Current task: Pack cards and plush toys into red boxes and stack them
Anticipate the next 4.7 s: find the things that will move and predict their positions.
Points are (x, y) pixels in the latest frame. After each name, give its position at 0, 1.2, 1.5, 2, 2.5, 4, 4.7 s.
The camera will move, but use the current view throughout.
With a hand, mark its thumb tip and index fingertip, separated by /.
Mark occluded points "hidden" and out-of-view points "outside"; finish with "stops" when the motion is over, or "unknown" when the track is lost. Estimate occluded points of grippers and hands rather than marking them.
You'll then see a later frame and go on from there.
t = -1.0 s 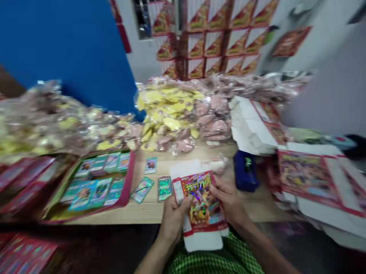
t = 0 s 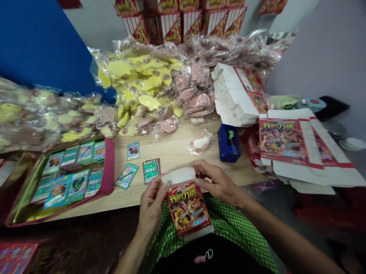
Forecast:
red printed box: (187, 207) (183, 201) (183, 161) (181, 163) (186, 161) (182, 172) (191, 182)
red printed box: (284, 141) (284, 141) (284, 141) (284, 141) (284, 141) (300, 135) (302, 139)
bagged pink and white plush toy: (201, 143) (201, 143) (201, 143) (201, 143) (201, 143) (201, 143) (195, 151)
left hand: (168, 184)/(166, 175) (169, 191)/(174, 183) (175, 168)/(182, 162) (175, 170)/(181, 163) (177, 173)/(181, 167) (165, 168)/(163, 168) (198, 195)/(190, 171)
right hand: (195, 179)/(189, 170) (212, 174)/(205, 174) (235, 150)/(233, 151) (236, 161)/(236, 167) (186, 170)/(186, 140) (324, 123)/(328, 115) unknown

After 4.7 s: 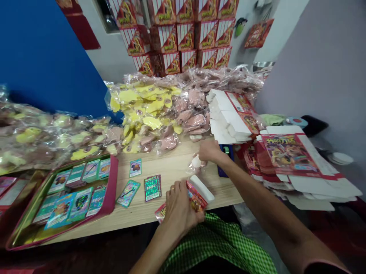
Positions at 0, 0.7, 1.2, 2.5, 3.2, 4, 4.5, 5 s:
red printed box: (192, 199) (180, 187) (183, 199) (191, 187) (185, 191) (178, 173) stops
bagged pink and white plush toy: (194, 167) (183, 180) hidden hidden hidden hidden hidden hidden
small bunch of trading cards: hidden hidden hidden hidden (179, 157) (172, 164) (178, 159) (183, 164)
left hand: (198, 213)/(189, 188) (189, 193)/(167, 167) (162, 183)/(152, 172) (134, 194)/(136, 197) (177, 165)/(169, 155) (175, 173)/(174, 175) (168, 170)/(157, 160) (168, 173)/(160, 163)

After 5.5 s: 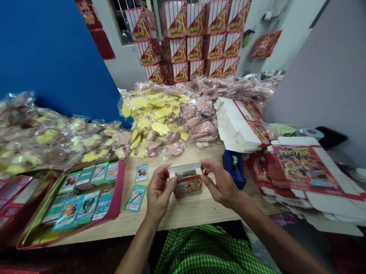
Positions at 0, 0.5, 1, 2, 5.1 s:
red printed box: (187, 182) (190, 183) (195, 180) (207, 179) hidden
red printed box: (302, 167) (302, 167) (302, 167) (302, 167) (184, 202)
left hand: (174, 177)/(172, 168) (178, 184)/(180, 175) (184, 190)/(194, 183) (198, 186)/(202, 183) (178, 212)/(185, 186)
right hand: (206, 174)/(198, 168) (203, 181)/(199, 182) (216, 182)/(207, 182) (239, 186)/(239, 192) unknown

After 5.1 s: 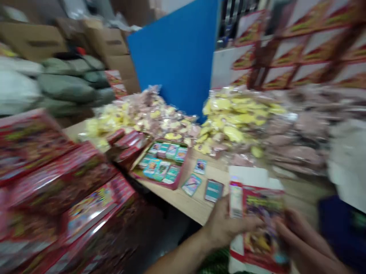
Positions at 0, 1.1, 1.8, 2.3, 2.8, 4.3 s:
red printed box: (260, 225) (268, 266) outside (317, 225) (309, 221) (278, 243)
left hand: (271, 232)/(269, 209) (234, 225)/(232, 221) (231, 239)/(234, 234) (252, 207)/(262, 204) (267, 214)/(281, 214) (239, 206)/(235, 209)

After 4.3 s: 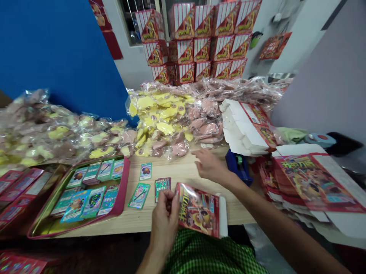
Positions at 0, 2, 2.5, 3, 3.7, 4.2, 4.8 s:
red printed box: (198, 210) (211, 192) (200, 195) stops
bagged pink plush toy: (180, 148) (217, 183) hidden hidden hidden hidden hidden
small bunch of trading cards: hidden hidden hidden (162, 186) (160, 191) (168, 186) (166, 170)
left hand: (176, 195)/(175, 198) (224, 212)/(194, 175) (153, 188)/(150, 185) (138, 199)/(143, 197) (145, 202)/(142, 194) (140, 199)/(145, 197) (132, 188)/(138, 187)
right hand: (198, 163)/(191, 155) (225, 173)/(215, 170) (166, 196)/(165, 191) (163, 202)/(160, 201) (163, 194)/(162, 198) (169, 176)/(164, 174) (172, 169)/(171, 175)

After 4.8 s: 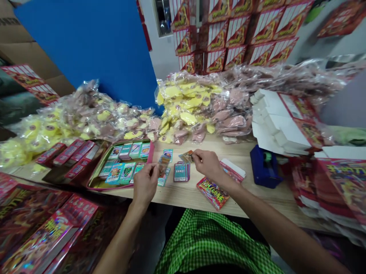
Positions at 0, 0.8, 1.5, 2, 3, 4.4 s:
red printed box: (220, 185) (220, 185) (219, 185) (212, 161) (211, 163) (230, 169)
small bunch of trading cards: (187, 157) (220, 159) (251, 147) (214, 153) hidden hidden
left hand: (158, 166)/(161, 167) (164, 176)/(164, 182) (232, 173)/(225, 167) (213, 160)/(206, 164) (205, 162)/(203, 155) (224, 173)/(229, 170)
right hand: (193, 156)/(191, 161) (232, 158)/(234, 163) (266, 143)/(259, 139) (226, 165)/(219, 159) (228, 164)/(223, 162) (269, 179)/(274, 188)

